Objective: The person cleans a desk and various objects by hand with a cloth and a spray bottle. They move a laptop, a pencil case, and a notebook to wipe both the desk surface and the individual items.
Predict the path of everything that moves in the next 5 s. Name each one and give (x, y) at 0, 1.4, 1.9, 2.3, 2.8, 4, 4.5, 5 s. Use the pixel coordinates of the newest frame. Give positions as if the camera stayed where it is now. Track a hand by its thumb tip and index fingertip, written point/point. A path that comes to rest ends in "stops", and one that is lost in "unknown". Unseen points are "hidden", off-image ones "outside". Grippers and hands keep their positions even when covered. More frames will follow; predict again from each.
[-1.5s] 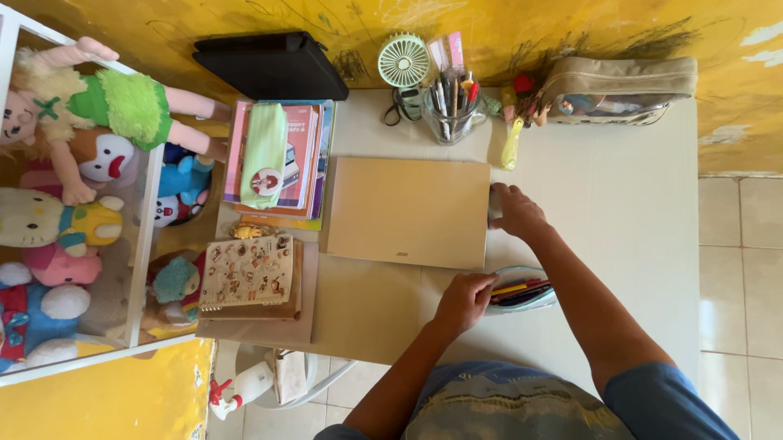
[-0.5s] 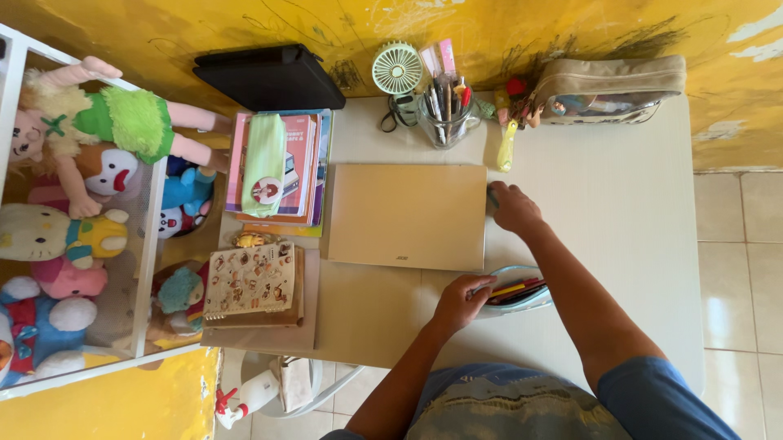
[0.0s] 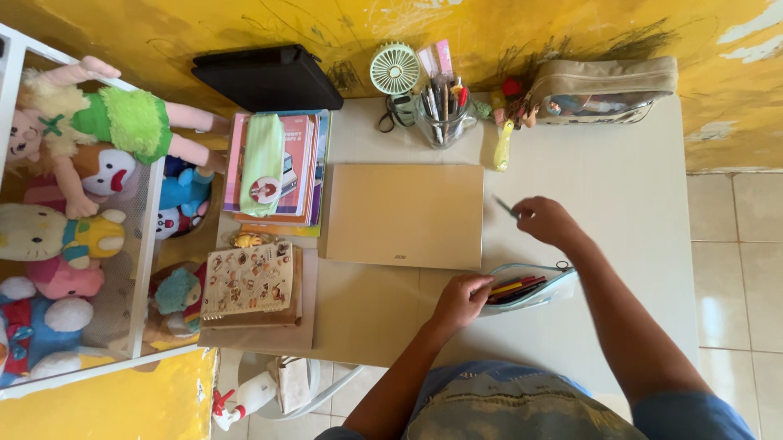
light blue translucent pencil case: (524, 288) (505, 312) (504, 315) (548, 302) (556, 286) (586, 146) (580, 128) (582, 127)
left hand: (488, 289)/(492, 278) (546, 303)/(544, 282) (544, 308)/(546, 306) (506, 297)/(501, 291) (510, 285)/(497, 282) (528, 305)/(527, 273) stops
right hand: (522, 224)/(516, 215) (555, 300)/(554, 291) (552, 308)/(552, 298) (593, 292)/(594, 284) (590, 280)/(590, 264) (602, 138)/(599, 139) (595, 123)/(600, 115) (609, 135)/(622, 125)

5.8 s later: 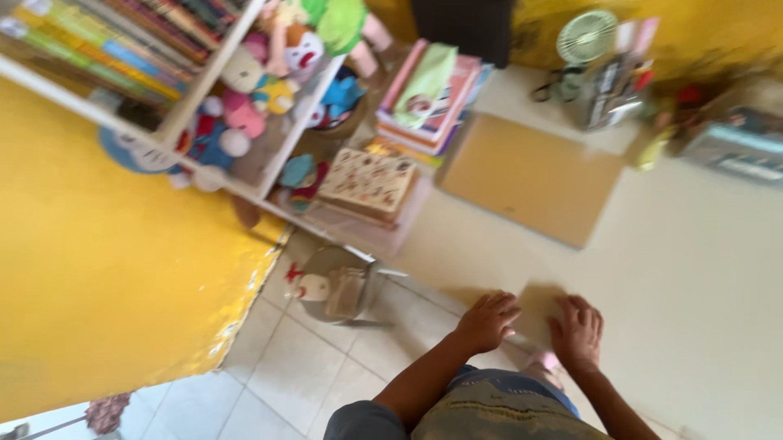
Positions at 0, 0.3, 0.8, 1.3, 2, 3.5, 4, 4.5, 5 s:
white spray bottle with red nozzle: (310, 286) (310, 286) (310, 286) (310, 286) (310, 291) (558, 360) (614, 327) (703, 314) (729, 299)
folded beige cloth: (347, 292) (347, 292) (347, 292) (347, 292) (361, 312) (708, 381) (704, 378) outside (749, 333)
left hand: (513, 331)/(519, 309) (424, 350)/(425, 332) (358, 327)/(350, 308) (324, 313)/(304, 297) (326, 309)/(321, 299) (629, 334)/(598, 333) (677, 307)/(633, 309) (711, 295)/(677, 293) (710, 286)/(682, 275)
right hand: (549, 317)/(559, 295) (476, 329)/(476, 314) (415, 333)/(413, 318) (370, 322)/(359, 306) (387, 324)/(386, 315) (655, 374)/(736, 392) (659, 387)/(737, 410) outside (732, 370)/(734, 326)

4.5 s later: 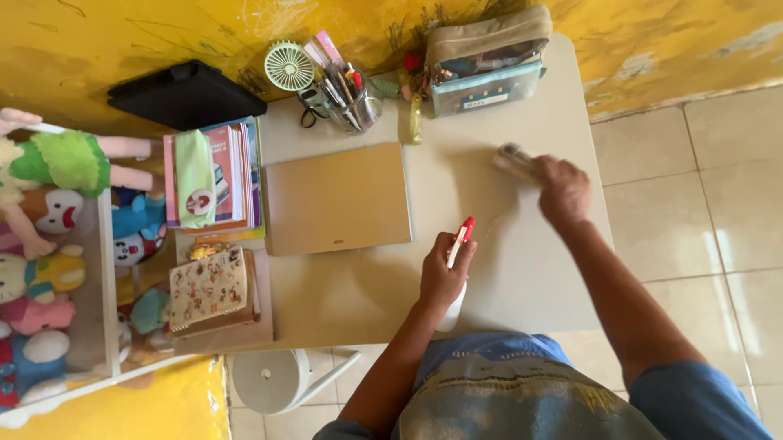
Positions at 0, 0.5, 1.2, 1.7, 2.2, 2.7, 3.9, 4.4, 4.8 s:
white spray bottle with red nozzle: (454, 279) (465, 253) (451, 240) (444, 245) (444, 240) (444, 252) (497, 273) (479, 219) (436, 212)
folded beige cloth: (519, 164) (528, 239) (512, 140) (502, 230) (502, 160) (547, 144) (580, 248) (552, 122) (524, 250)
left hand: (473, 242)/(464, 246) (469, 236)/(458, 232) (468, 238)/(451, 225) (460, 242)/(451, 231) (471, 253)/(449, 228) (467, 259)/(445, 239) (526, 236)/(510, 242) (489, 222)/(470, 204) (435, 222)/(416, 205)
right hand: (552, 187)/(536, 165) (549, 262)/(536, 226) (498, 171)/(509, 126) (522, 264)/(505, 238) (508, 194)/(487, 176) (562, 171)/(547, 147) (560, 292)/(544, 263) (523, 159)/(517, 132) (520, 287)/(495, 277)

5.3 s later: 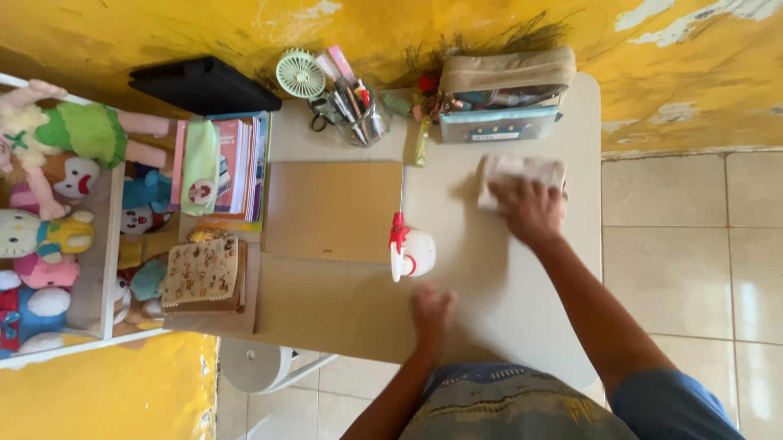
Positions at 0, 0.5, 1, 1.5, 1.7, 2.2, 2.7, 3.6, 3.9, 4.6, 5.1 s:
light blue translucent pencil case: (497, 125) (497, 125) (515, 138) (464, 287) (442, 308) (420, 309) stops
beige zip pouch with keychains: (505, 79) (505, 79) (505, 79) (505, 79) (505, 79) (505, 79) (508, 91) (543, 183) (537, 186) (552, 201) (578, 211)
folded beige cloth: (521, 183) (574, 231) (563, 221) (549, 214) (539, 174) (543, 224) (498, 200) (544, 250) (566, 195) (639, 150) (566, 203)
left hand: (454, 294)/(430, 283) (471, 160)/(452, 138) (466, 167)/(472, 154) (433, 320)/(432, 314) (406, 325)/(405, 320) (485, 318)/(481, 305) (461, 126)/(453, 87) (510, 231)/(494, 205) (491, 220)/(488, 219) (516, 242)/(515, 239) (537, 261)/(534, 256)
right hand: (500, 212)/(492, 186) (552, 259)/(546, 230) (552, 242)/(536, 223) (524, 246)/(523, 218) (513, 204)/(511, 176) (529, 253)/(518, 225) (484, 228)/(469, 201) (535, 269)/(555, 238) (552, 231)/(567, 203) (628, 188)/(602, 161) (571, 208)/(570, 201)

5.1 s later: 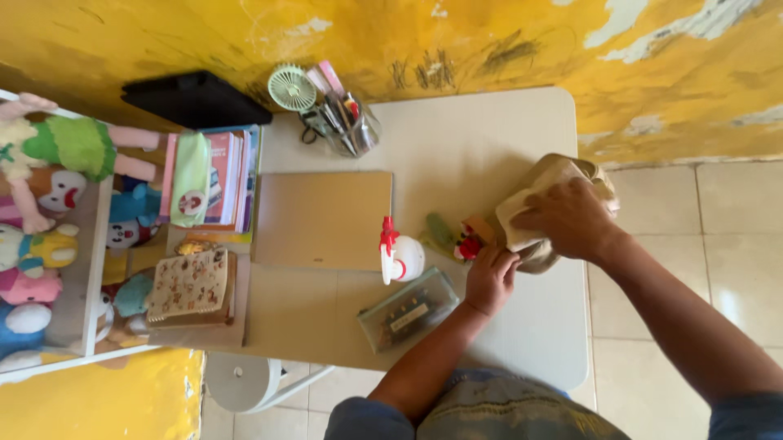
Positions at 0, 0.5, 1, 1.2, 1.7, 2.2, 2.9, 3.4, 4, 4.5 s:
beige zip pouch with keychains: (554, 210) (536, 191) (524, 193) (521, 196) (545, 243) (553, 326) stops
white spray bottle with red nozzle: (401, 255) (401, 255) (401, 255) (401, 255) (401, 255) (401, 255) (428, 215) (438, 193) (422, 213) (437, 211)
folded beige cloth: (544, 205) (521, 230) (519, 270) (562, 199) (640, 194) (491, 194) (511, 230) (472, 184) (463, 121) (555, 176)
left hand: (519, 261)/(517, 256) (485, 233)/(479, 228) (473, 225)/(468, 215) (474, 225)/(472, 214) (497, 276)/(505, 264) (477, 319)/(467, 317) (445, 209)/(437, 186) (457, 186)/(451, 184) (441, 211)/(426, 196) (463, 202)/(453, 188)
right hand: (550, 210)/(548, 203) (513, 256)/(530, 226) (514, 297)/(524, 267) (549, 231)/(578, 202) (613, 205)/(652, 176) (483, 221)/(462, 196) (509, 267)/(484, 238) (467, 213)/(457, 196) (447, 152)/(441, 126) (557, 200)/(536, 182)

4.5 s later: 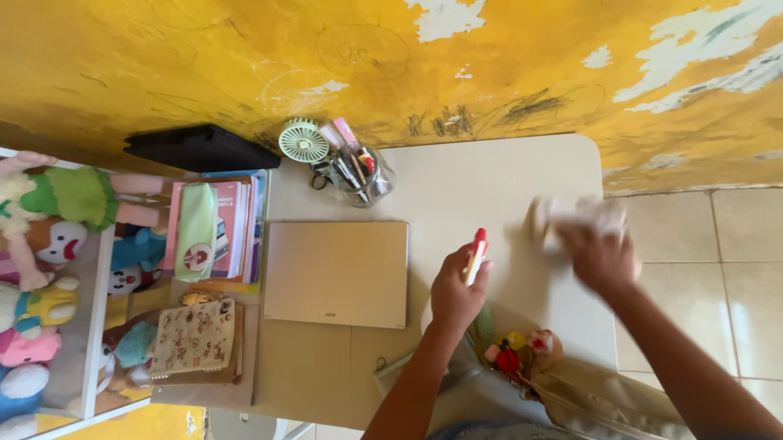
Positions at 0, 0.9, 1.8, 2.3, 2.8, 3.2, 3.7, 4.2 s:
beige zip pouch with keychains: (606, 401) (606, 401) (606, 401) (606, 401) (606, 401) (606, 401) (614, 391) (611, 367)
white spray bottle with red nozzle: (462, 276) (440, 307) (411, 339) (412, 338) (411, 336) stops
folded beige cloth: (577, 222) (518, 217) (463, 246) (436, 176) (556, 162) (552, 259) (646, 330) (630, 362)
left hand: (488, 262)/(476, 244) (457, 295)/(444, 279) (429, 336)/(410, 314) (429, 337)/(412, 317) (432, 341)/(398, 317) (449, 373)/(432, 361) (560, 385)/(551, 347) (550, 335)/(545, 334)
right hand: (580, 248)/(557, 228) (513, 244)/(501, 223) (472, 273)/(447, 259) (437, 203)/(417, 184) (554, 192)/(536, 165) (558, 290)/(534, 265) (644, 362)/(646, 321) (636, 417)/(634, 378)

